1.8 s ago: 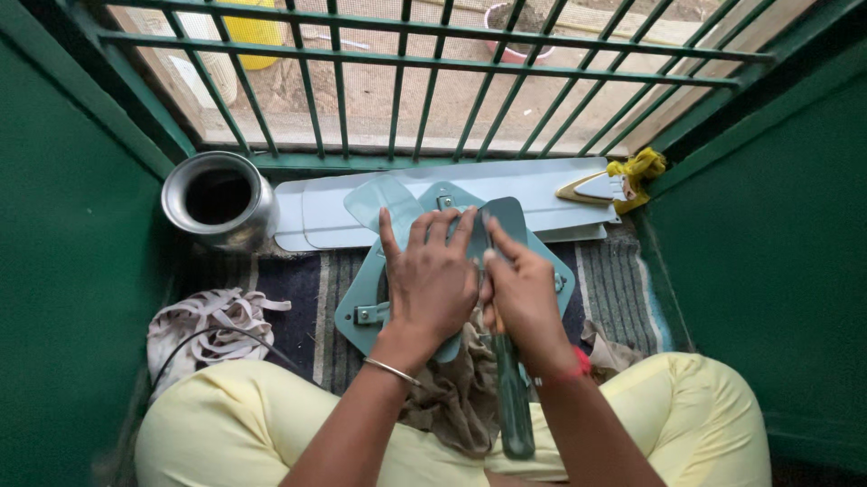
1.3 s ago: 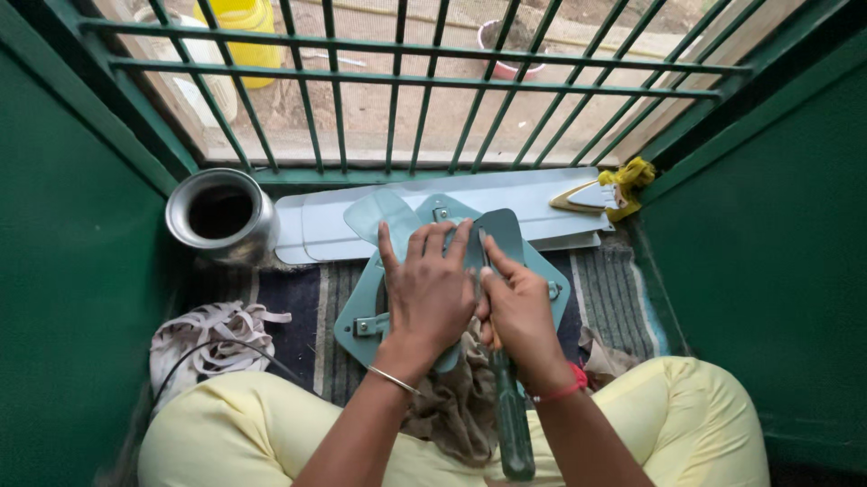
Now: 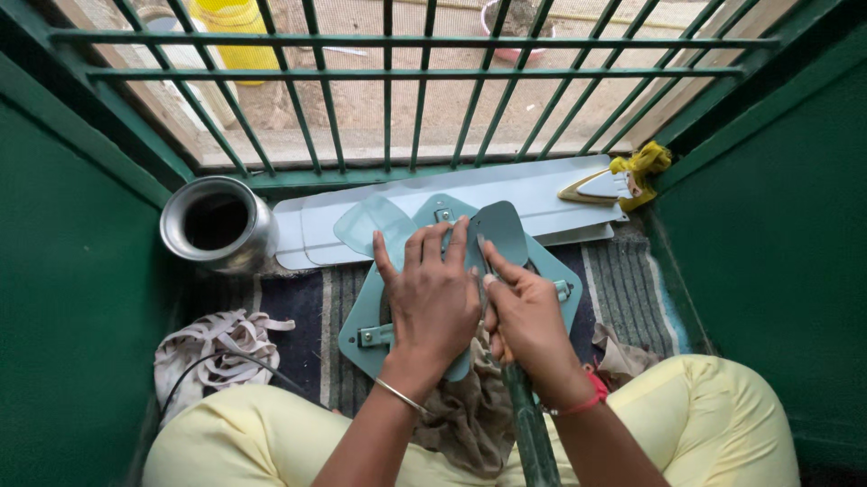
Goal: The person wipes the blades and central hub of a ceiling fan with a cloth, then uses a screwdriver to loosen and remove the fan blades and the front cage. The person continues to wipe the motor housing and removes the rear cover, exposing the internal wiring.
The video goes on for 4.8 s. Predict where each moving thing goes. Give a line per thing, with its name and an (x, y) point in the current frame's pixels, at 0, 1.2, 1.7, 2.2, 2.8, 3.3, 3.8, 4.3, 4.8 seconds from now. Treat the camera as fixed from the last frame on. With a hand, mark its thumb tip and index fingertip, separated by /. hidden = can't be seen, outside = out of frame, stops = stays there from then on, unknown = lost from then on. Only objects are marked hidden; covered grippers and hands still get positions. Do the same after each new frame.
green-handled screwdriver: (518, 386) (611, 347) (610, 307) stops
grey-brown cloth: (467, 413) (467, 413) (467, 413) (447, 389) (376, 309) (400, 273) (387, 240) (353, 224) (350, 241)
teal fan blades with motor: (438, 271) (440, 268) (442, 267) (440, 272) (429, 267) (461, 263) (446, 264) (461, 257) (460, 267)
left hand: (473, 271)/(458, 217) (476, 276)/(462, 222) (479, 272)/(463, 218) (455, 260)/(430, 206) (333, 249)/(314, 212) (511, 284)/(502, 233) (437, 200)/(411, 164) (460, 244)/(457, 212) (464, 206)/(438, 226)
right hand: (487, 274)/(480, 243) (616, 277)/(643, 237) (608, 286)/(614, 287) (497, 389)/(485, 367) (513, 294)/(496, 258) (511, 274)/(516, 206) (496, 278)/(518, 206) stops

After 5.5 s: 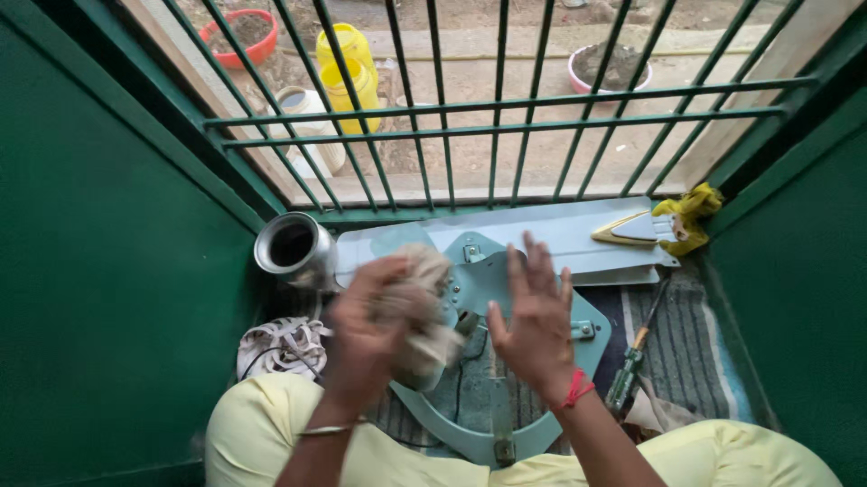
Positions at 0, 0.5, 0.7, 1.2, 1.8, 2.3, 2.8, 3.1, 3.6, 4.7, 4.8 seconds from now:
grey-brown cloth: (416, 314) (387, 299) (392, 295) (380, 398) (322, 325) (302, 319) (302, 320) (302, 320) (303, 317) (319, 325) (322, 323)
teal fan blades with motor: (454, 291) (453, 293) (454, 289) (438, 286) (441, 282) (441, 282) (430, 284) (439, 282) (428, 281) (434, 287) (442, 284)
left hand: (414, 299)/(407, 266) (465, 281)/(441, 237) (456, 337)/(442, 275) (366, 403)/(384, 392) (294, 318)/(283, 289) (276, 317)/(262, 292) (280, 321)/(268, 294) (281, 317)/(274, 290) (282, 314)/(274, 287) (295, 318)/(292, 291) (296, 315)/(296, 289)
right hand: (490, 306)/(509, 245) (487, 316)/(473, 262) (470, 315)/(471, 264) (467, 315)/(472, 264) (455, 372)/(474, 334) (455, 410)/(494, 341) (459, 348)/(499, 283) (447, 340)/(494, 282) (453, 348)/(490, 294) (394, 305)/(419, 240) (415, 298)/(426, 237)

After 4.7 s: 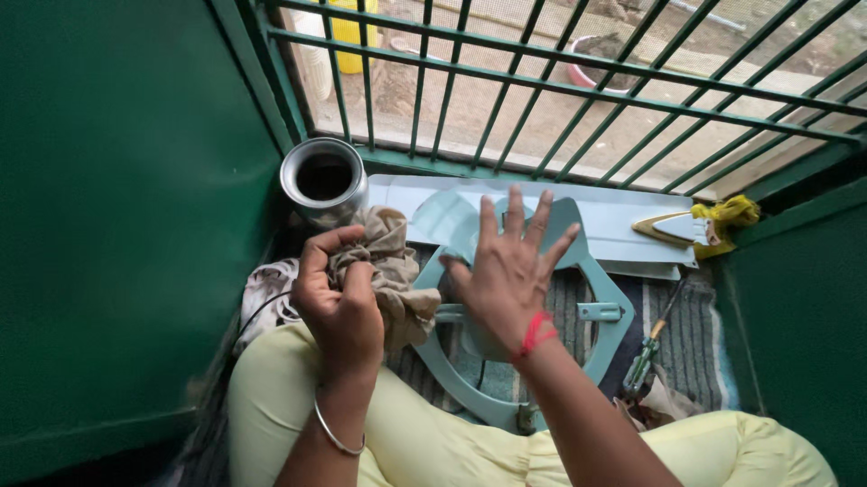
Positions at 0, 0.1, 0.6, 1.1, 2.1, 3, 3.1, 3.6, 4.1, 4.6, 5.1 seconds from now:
grey-brown cloth: (389, 277) (392, 276) (432, 328) (446, 328) (477, 296) (522, 292) (523, 293) (509, 292) (507, 295) (491, 319) (450, 323)
teal fan blades with motor: (499, 254) (503, 253) (517, 283) (555, 314) (564, 308) (571, 311) (573, 310) (567, 307) (558, 313) (579, 315) (577, 317)
teal fan mounting frame: (518, 317) (518, 317) (518, 317) (518, 317) (518, 317) (518, 317) (518, 317) (518, 317) (518, 317) (559, 309) (564, 314)
left hand: (359, 265)/(360, 233) (359, 262)/(363, 231) (419, 279)/(425, 259) (455, 311)/(460, 290) (466, 253)/(462, 237) (558, 248)/(543, 262) (558, 246)/(542, 262) (544, 278)/(526, 295) (500, 221)/(490, 255) (504, 251)/(479, 266) (469, 289)/(455, 270)
right hand: (449, 267)/(490, 200) (471, 263)/(494, 199) (494, 290)/(516, 255) (576, 296)/(592, 289) (589, 290)/(603, 275) (608, 307)/(607, 270) (609, 306)/(607, 268) (599, 309)/(598, 269) (592, 297)/(595, 279) (617, 293)/(619, 278) (614, 295)/(612, 281)

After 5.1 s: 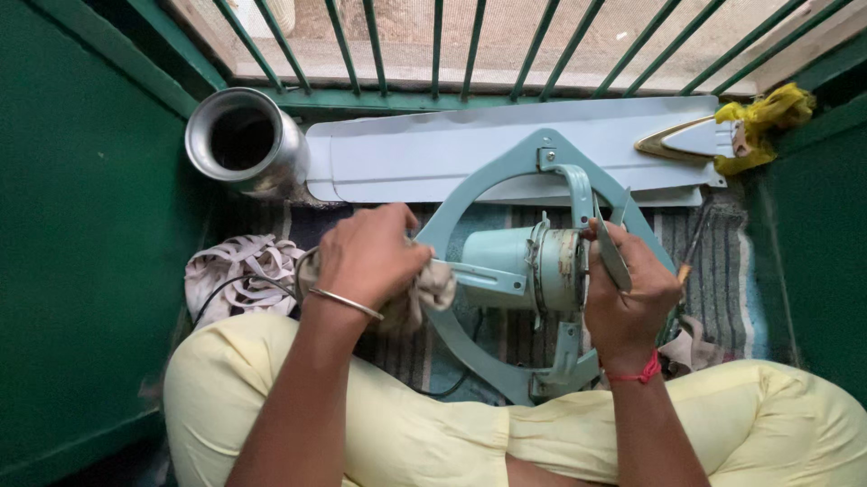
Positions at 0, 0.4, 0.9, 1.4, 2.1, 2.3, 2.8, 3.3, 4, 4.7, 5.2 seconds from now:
grey-brown cloth: (406, 291) (395, 299) (405, 303) (392, 305) (434, 321) (438, 316) (456, 321) (450, 318) (462, 323) (496, 386) (486, 376)
teal fan blades with motor: (555, 269) (555, 268) (559, 266) (548, 278) (566, 277) (571, 276) (583, 291) (585, 289) (581, 300) (582, 301) (584, 280)
teal fan mounting frame: (539, 268) (536, 267) (544, 268) (550, 265) (550, 271) (556, 276) (566, 281) (562, 282) (577, 277) (567, 287) (558, 279)
left hand: (424, 250)/(409, 228) (452, 286)/(467, 265) (455, 295)/(464, 278) (439, 297)/(454, 281) (486, 296)/(483, 271) (497, 294)/(502, 255) (523, 308)/(522, 251) (526, 306)/(521, 262) (511, 293)/(505, 268) (568, 335)/(547, 340) (533, 298)/(535, 310)
right hand: (599, 238)/(597, 221) (597, 241)/(603, 223) (593, 241)/(601, 217) (551, 280)/(556, 236) (565, 324)/(605, 243) (614, 329)/(647, 275) (644, 389)/(652, 374) (676, 298)/(638, 286) (579, 337)/(612, 305) (625, 335)/(627, 309) (627, 286)/(631, 264)

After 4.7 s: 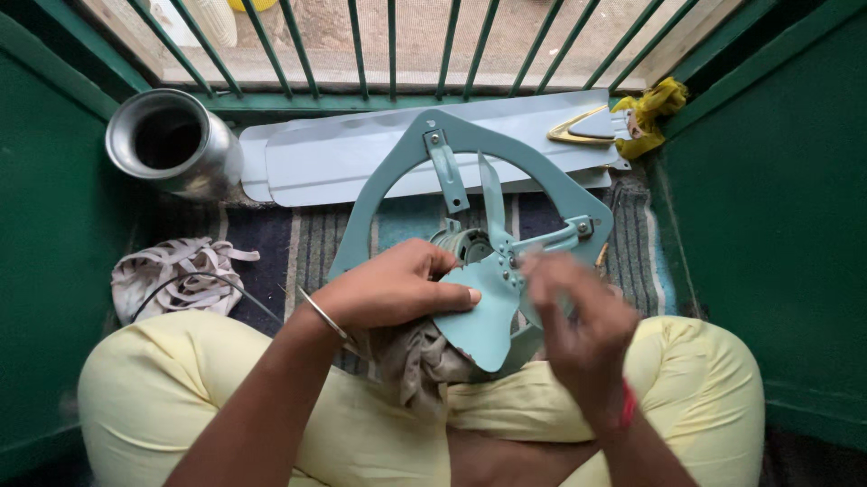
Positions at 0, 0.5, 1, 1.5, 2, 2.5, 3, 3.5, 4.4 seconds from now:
grey-brown cloth: (417, 354) (409, 347) (426, 365) (408, 378) (399, 281) (399, 325) (376, 322) (425, 353) (429, 363)
teal fan blades with motor: (490, 268) (492, 250) (493, 245) (493, 259) (473, 241) (476, 237) (476, 239) (474, 230) (471, 233)
teal fan mounting frame: (467, 250) (469, 250) (467, 248) (462, 253) (454, 250) (454, 250) (454, 250) (462, 246) (450, 260)
left hand: (478, 298)/(465, 308) (448, 269)/(452, 282) (471, 292)/(459, 298) (473, 320)/(445, 311) (382, 179)/(404, 208) (478, 257)/(442, 266) (491, 289)/(462, 281) (467, 269)/(473, 266) (460, 259)/(465, 261)
right hand: (521, 290)/(525, 269) (536, 255)/(537, 234) (539, 255)/(584, 225) (542, 255)/(555, 253) (517, 303)/(505, 313) (503, 307)/(482, 269) (503, 298)/(484, 269) (544, 230)/(554, 219) (502, 265)/(533, 236)

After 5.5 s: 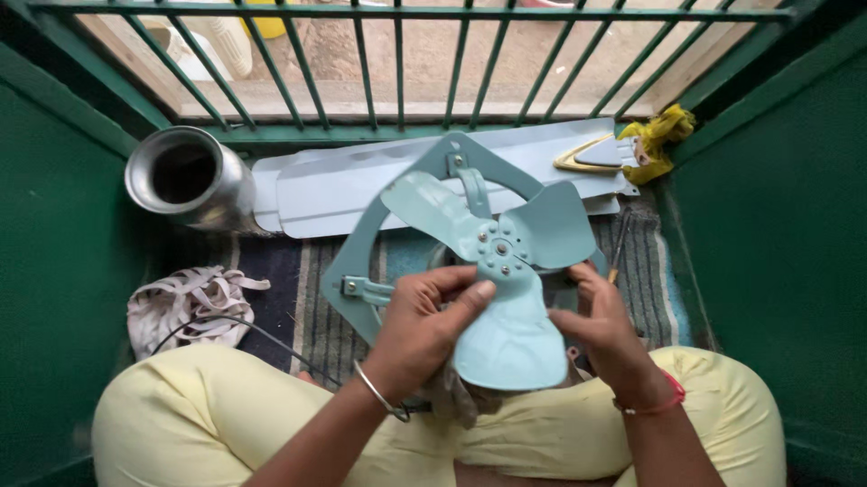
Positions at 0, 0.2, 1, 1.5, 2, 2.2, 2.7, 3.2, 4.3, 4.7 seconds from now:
grey-brown cloth: (454, 390) (478, 396) (416, 385) (397, 371) (395, 334) (407, 328) (430, 330) (441, 350) (388, 350) (345, 326)
teal fan blades with motor: (501, 250) (526, 265) (521, 273) (511, 265) (491, 268) (495, 267) (497, 275) (495, 273) (490, 269) (504, 279)
teal fan mounting frame: (463, 271) (465, 279) (475, 280) (475, 280) (475, 280) (475, 280) (475, 280) (453, 277) (443, 276) (473, 288)
left hand: (492, 291)/(502, 281) (520, 325)/(520, 299) (481, 329)/(469, 323) (450, 305)/(438, 280) (426, 252)/(428, 235) (454, 241)/(455, 246) (434, 240)/(442, 242) (433, 274)/(431, 252) (451, 304)/(438, 253) (418, 263)/(399, 237)
right hand: (547, 309)/(535, 270) (586, 263)/(555, 267) (544, 329)/(542, 267) (538, 272)/(547, 211) (520, 277)/(496, 220) (518, 282)/(495, 224) (515, 261)/(525, 220) (512, 253)/(516, 212) (507, 258)/(530, 217) (519, 345)/(528, 339)

